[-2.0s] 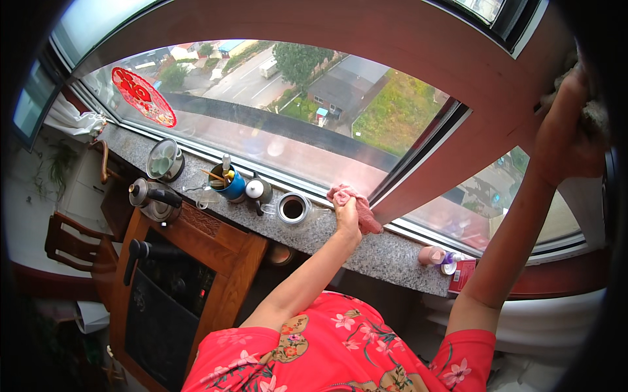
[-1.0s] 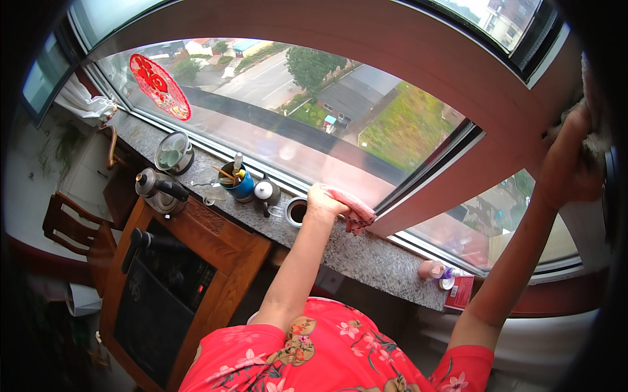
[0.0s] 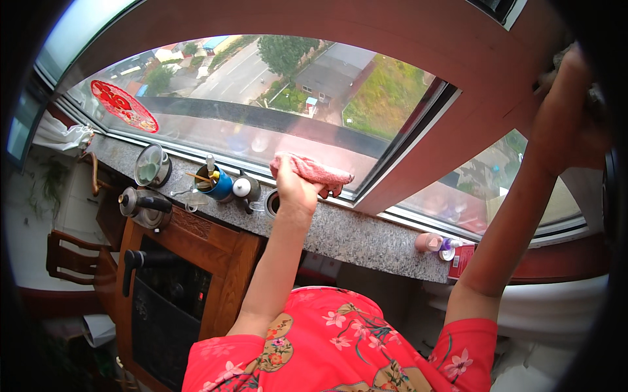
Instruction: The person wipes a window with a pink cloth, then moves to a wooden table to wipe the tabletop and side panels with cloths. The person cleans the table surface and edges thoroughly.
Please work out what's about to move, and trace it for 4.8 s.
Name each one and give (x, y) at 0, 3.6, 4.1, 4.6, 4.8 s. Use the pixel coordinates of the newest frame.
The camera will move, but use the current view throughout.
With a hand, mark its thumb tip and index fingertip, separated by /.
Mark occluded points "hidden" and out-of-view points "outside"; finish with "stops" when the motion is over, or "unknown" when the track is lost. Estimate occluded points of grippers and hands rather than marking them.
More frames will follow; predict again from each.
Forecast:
pink cloth: (317, 172) (296, 169) (272, 164) (266, 165) (259, 163)
left hand: (281, 152)/(302, 148) (270, 149)/(284, 140) (238, 144)/(247, 138) (229, 130)/(237, 127) (221, 134)/(229, 133)

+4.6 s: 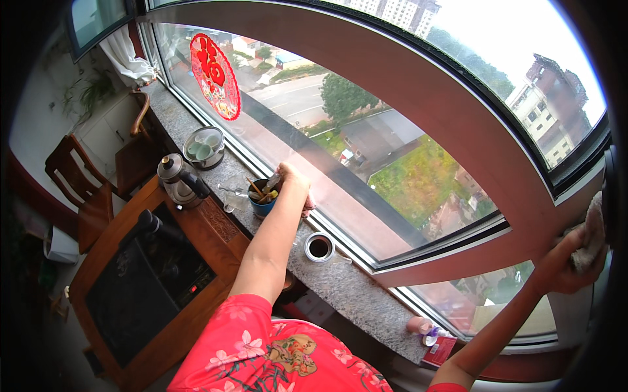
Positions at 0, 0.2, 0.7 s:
pink cloth: (308, 204) (302, 198) (292, 160)
left hand: (291, 156)/(298, 157) (282, 156)/(288, 158) (316, 144)/(300, 139)

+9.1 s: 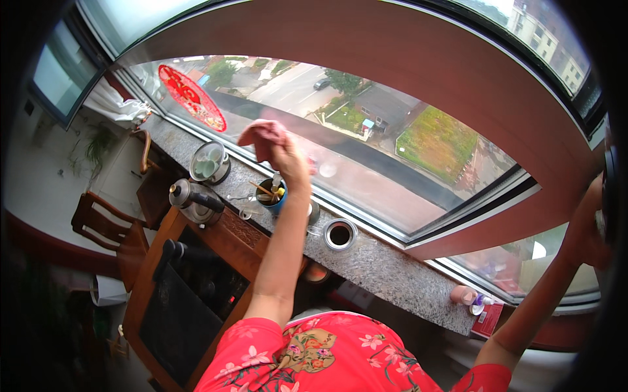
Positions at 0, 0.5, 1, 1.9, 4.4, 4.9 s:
pink cloth: (263, 138) (408, 208) (246, 113) (264, 81) (261, 146) (278, 156)
left hand: (282, 135)/(270, 129) (428, 223)/(429, 207) (264, 109)/(251, 97) (303, 86)/(285, 73) (246, 129)/(247, 128) (262, 131)/(272, 133)

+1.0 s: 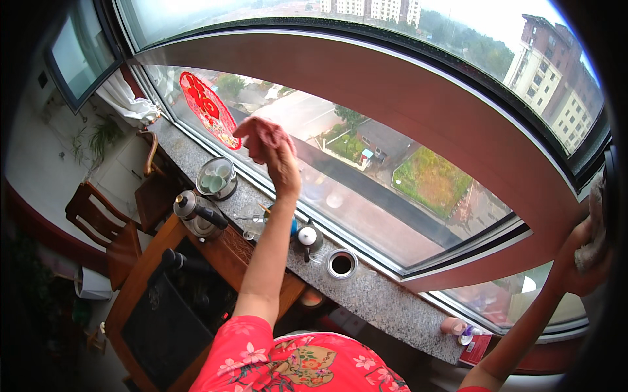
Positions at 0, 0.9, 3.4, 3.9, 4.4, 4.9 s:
pink cloth: (262, 137) (289, 112) (268, 169) (282, 181) (304, 191) (356, 228)
grey-beige cloth: (593, 227) (593, 220) hidden hidden hidden (587, 193)
left hand: (280, 136)/(268, 122) (327, 122)/(309, 106) (254, 151)/(255, 150) (269, 154)/(278, 158) (288, 166)/(294, 175) (361, 218)/(361, 215)
right hand: (590, 215)/(603, 214) (585, 204)/(607, 190) unknown

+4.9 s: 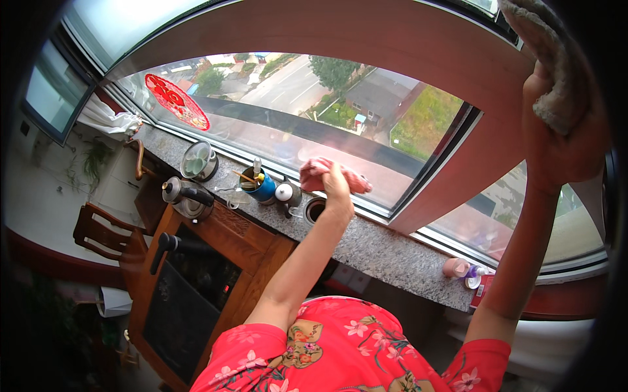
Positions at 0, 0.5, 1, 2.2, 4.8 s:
pink cloth: (329, 175) (326, 158) (349, 130) (205, 84) (198, 370)
grey-beige cloth: (551, 69) (541, 60) (531, 60) (544, 82) hidden
left hand: (331, 164)/(332, 163) (303, 140)/(308, 136) (374, 139)/(343, 119) (206, 78)/(191, 74) (191, 380)/(190, 368)
right hand: (540, 84)/(545, 57) (533, 51)/(561, 44) (525, 61)/(562, 55) (541, 81)/(573, 75) (124, 298)/(117, 277)

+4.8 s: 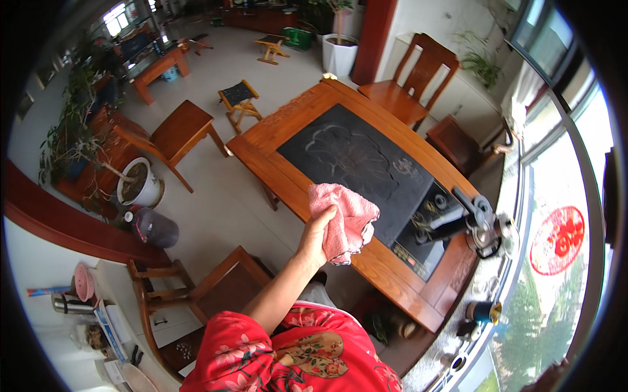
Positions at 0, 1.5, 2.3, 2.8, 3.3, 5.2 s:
pink cloth: (344, 220) (215, 146) (210, 133) (189, 113) (179, 99) (317, 40)
grey-beige cloth: hidden (333, 192) (287, 177) (281, 157) (281, 156) (328, 131)
left hand: (332, 206)/(340, 201) (202, 134)/(210, 135) (201, 120)/(208, 123) (183, 102)/(191, 107) (174, 88)/(181, 93) (320, 32)/(324, 39)
right hand: (550, 351)/(556, 338) (338, 184)/(334, 183) (288, 167)/(289, 167) (284, 152)/(294, 150) (287, 152)/(294, 151) (331, 132)/(332, 136)

